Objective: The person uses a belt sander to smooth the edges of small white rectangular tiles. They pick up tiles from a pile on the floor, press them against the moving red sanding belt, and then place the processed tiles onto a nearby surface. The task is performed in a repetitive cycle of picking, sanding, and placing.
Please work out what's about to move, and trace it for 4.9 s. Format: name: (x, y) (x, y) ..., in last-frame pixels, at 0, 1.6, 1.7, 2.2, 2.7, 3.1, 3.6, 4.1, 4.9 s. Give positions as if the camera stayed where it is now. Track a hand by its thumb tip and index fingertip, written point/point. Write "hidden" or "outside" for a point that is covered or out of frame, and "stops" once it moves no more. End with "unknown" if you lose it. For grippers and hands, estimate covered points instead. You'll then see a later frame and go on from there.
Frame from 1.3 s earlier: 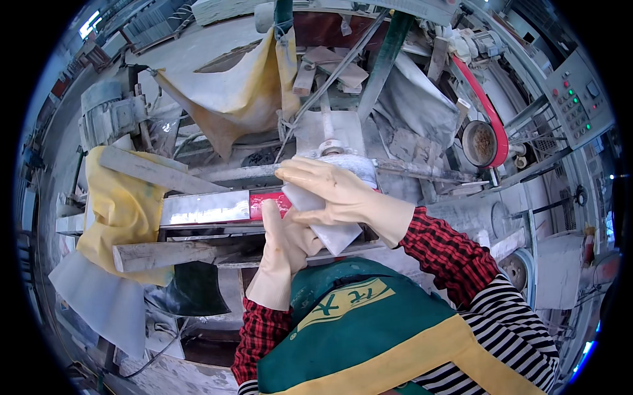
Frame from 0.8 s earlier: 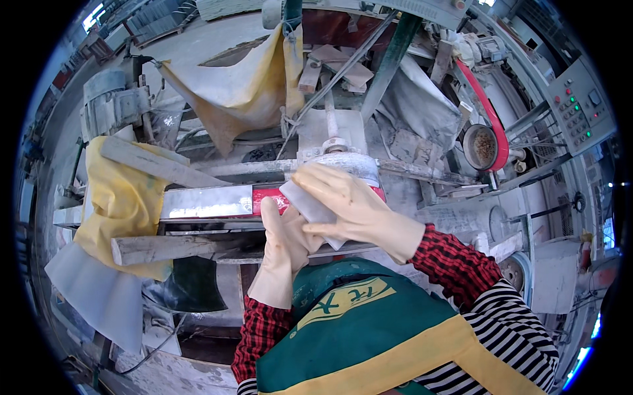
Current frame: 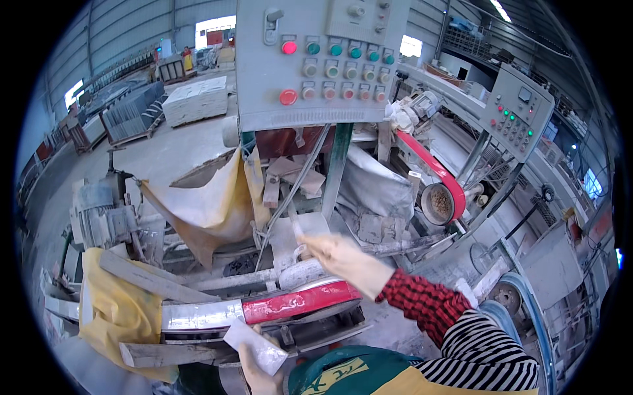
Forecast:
white rectangular tile: (255, 347) (249, 356) (248, 359) (253, 354) (259, 358) (273, 342) (271, 379) outside outside
white rectangular tile: (218, 314) (218, 314) (218, 314) (218, 314) (218, 314) (218, 314) (229, 315) (235, 313) (238, 313)
left hand: (240, 345)/(254, 328) (245, 360)/(246, 342) (243, 363)/(243, 346) (261, 356)/(248, 340) (245, 358)/(252, 343) (256, 347)/(265, 329) (255, 385)/(252, 376) outside outside/(253, 392)
right hand: (312, 251)/(301, 235) (364, 126)/(365, 103) (365, 122)/(367, 97) (371, 113)/(372, 93) (374, 120)/(373, 97) (289, 317)/(275, 302) (272, 318)/(244, 314) stops

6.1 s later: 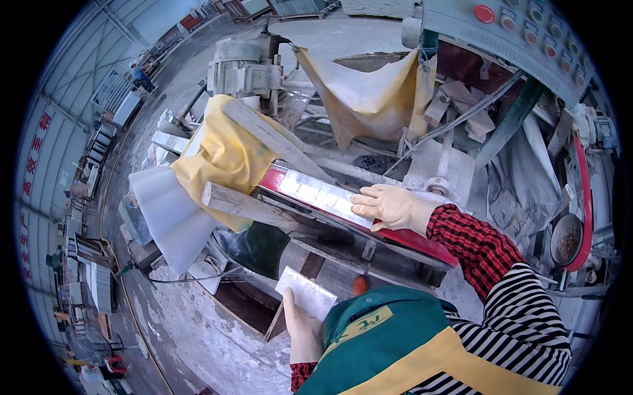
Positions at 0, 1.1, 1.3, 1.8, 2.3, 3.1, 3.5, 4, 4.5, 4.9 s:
white rectangular tile: (308, 293) (308, 296) (309, 296) (309, 294) (312, 292) (313, 288) (310, 291) (311, 290) (311, 288) (319, 273)
white rectangular tile: (350, 206) (357, 211) (359, 211) (362, 212) (367, 213) (367, 213) (370, 213) (376, 216) (384, 218) (384, 218)
left hand: (286, 291)/(299, 280) (287, 294)/(301, 282) (288, 294)/(301, 282) (289, 292)/(302, 281) (291, 290)/(305, 278) (292, 285)/(306, 275) (288, 289)/(302, 278) (291, 287)/(304, 277) (291, 284)/(305, 274) (301, 267)/(315, 259)
right hand: (375, 230)/(354, 208) (383, 234)/(365, 214) (385, 235)/(368, 214) (388, 236)/(372, 216) (392, 235)/(374, 217) (391, 237)/(373, 216) (393, 238)/(376, 215) (398, 239)/(384, 216) (406, 247)/(409, 225) (409, 255)/(412, 234)

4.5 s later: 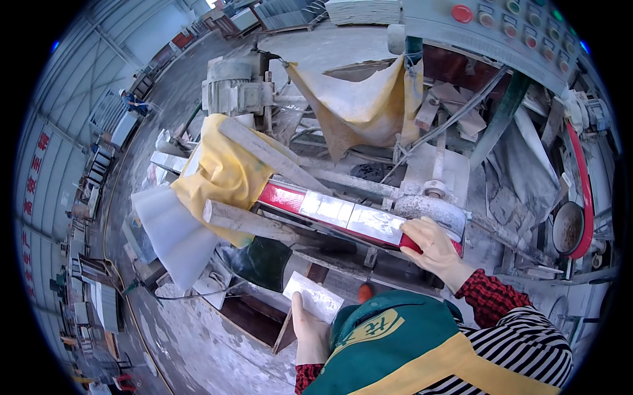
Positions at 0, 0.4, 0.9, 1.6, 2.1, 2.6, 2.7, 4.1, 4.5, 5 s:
white rectangular tile: (315, 297) (322, 282) (322, 283) (316, 224) (326, 226) (326, 227) (323, 228) (286, 304) stops
white rectangular tile: (375, 224) (375, 224) (375, 224) (388, 228) (390, 229) (383, 225) (381, 224) (315, 205) stops
white rectangular tile: (326, 209) (326, 209) (326, 209) (326, 209) (326, 209) (330, 211) (329, 207) (275, 193) stops
left hand: (294, 294)/(308, 285) (303, 278)/(317, 269) (305, 276)/(319, 271) (314, 211)/(310, 202) (323, 212)/(322, 206) (321, 214)/(321, 208) (318, 216)/(318, 211) (275, 297)/(276, 293) stops
right hand: (406, 251)/(406, 229) (409, 259)/(410, 238) (412, 254)/(416, 231) (412, 252)/(418, 230) (411, 247)/(416, 228) (409, 243)/(413, 227) (407, 242)/(410, 227) (336, 227)/(337, 211) (333, 227)/(335, 212) (328, 226)/(330, 210)

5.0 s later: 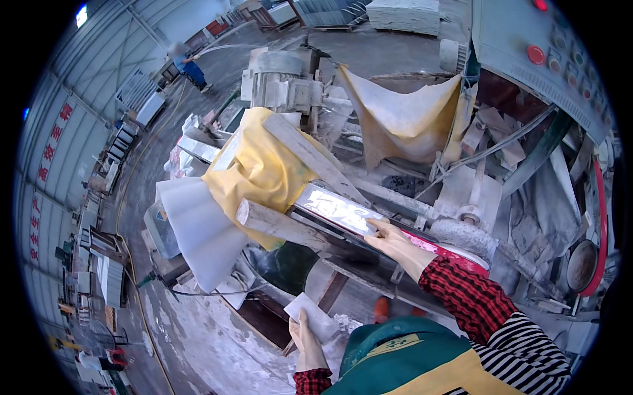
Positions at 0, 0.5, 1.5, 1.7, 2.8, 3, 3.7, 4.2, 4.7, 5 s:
white rectangular tile: (313, 317) (311, 317) (315, 314) (316, 314) (320, 310) (319, 311) (318, 314) (318, 314) (322, 308) (326, 306)
white rectangular tile: (362, 220) (358, 214) (382, 241) (382, 241) (382, 241) (382, 241) (382, 241) (382, 241) (402, 253) (411, 255)
white rectangular tile: (321, 201) (316, 199) (326, 205) (326, 205) (326, 205) (326, 205) (326, 205) (326, 205) (334, 209) (336, 207)
left hand: (301, 310)/(301, 305) (298, 310)/(298, 306) (303, 307)/(303, 302) (303, 307)/(304, 303) (307, 304)/(306, 295) (306, 305)/(305, 296) (304, 308)/(303, 299) (303, 308)/(303, 299) (306, 302)/(313, 294) (311, 300)/(318, 292)
right hand: (366, 240)/(368, 223) (361, 237)/(362, 221) (381, 230)/(383, 218) (386, 231)/(389, 219) (395, 232)/(398, 220) (395, 232)/(398, 220) (398, 234)/(402, 222) (400, 235)/(405, 222) (400, 249)/(404, 227) (401, 255)/(406, 231)

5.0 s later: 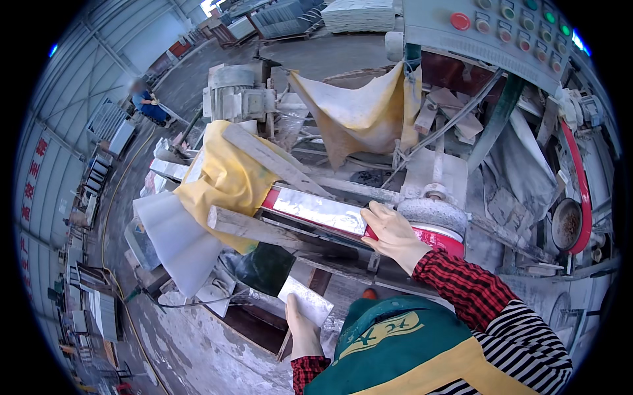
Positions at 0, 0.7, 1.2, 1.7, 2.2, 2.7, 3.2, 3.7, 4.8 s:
white rectangular tile: (307, 301) (308, 304) (308, 302) (309, 302) (287, 279) (311, 290) (314, 307) (321, 305) (320, 304)
white rectangular tile: (345, 218) (344, 220) (346, 225) (356, 229) (359, 240) (381, 236) (395, 222) (411, 222) (421, 233)
white rectangular tile: (299, 203) (315, 209) stops
left hand: (290, 296)/(297, 289) (291, 299)/(298, 293) (290, 298)/(297, 291) (291, 298)/(298, 291) (271, 273)/(260, 263) (295, 285)/(299, 278) (301, 302)/(311, 297) (308, 299)/(319, 294) (306, 299)/(317, 294)
right hand: (367, 239)/(366, 214) (366, 239)/(363, 215) (370, 240)/(367, 216) (375, 241)/(372, 217) (379, 243)/(376, 222) (385, 245)/(383, 224) (389, 246)/(386, 225) (389, 248)/(391, 227) (391, 247)/(392, 225)

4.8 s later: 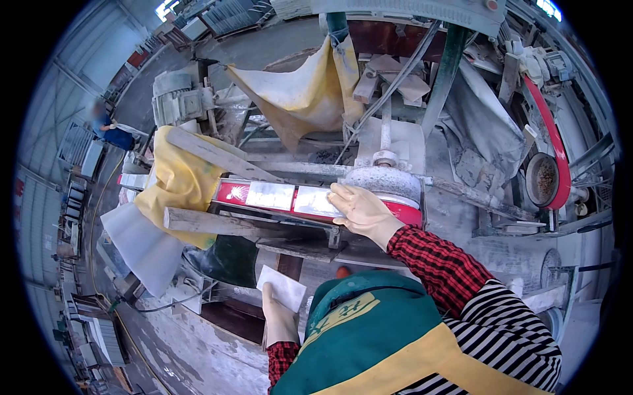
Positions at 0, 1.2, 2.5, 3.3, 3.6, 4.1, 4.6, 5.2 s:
white rectangular tile: (282, 288) hidden (309, 282) (378, 254) (378, 250) (373, 244) (387, 243) (387, 231)
white rectangular tile: (319, 201) (327, 205) (346, 205) (379, 224) (383, 224) (383, 233) (393, 234) (395, 223)
left hand: (266, 284)/(278, 279) (99, 253)/(88, 251) (293, 277)/(291, 269) (360, 248)/(358, 236) (360, 237)/(346, 230) (359, 232)/(350, 223) (375, 230)/(367, 219) (380, 223)/(362, 212)
right hand: (337, 222)/(334, 200) (349, 224)/(342, 199) (369, 221)/(354, 196) (399, 240)/(384, 213) (402, 244)/(391, 217) (402, 241)/(386, 212) (391, 217)/(380, 191) (409, 229)/(391, 212)

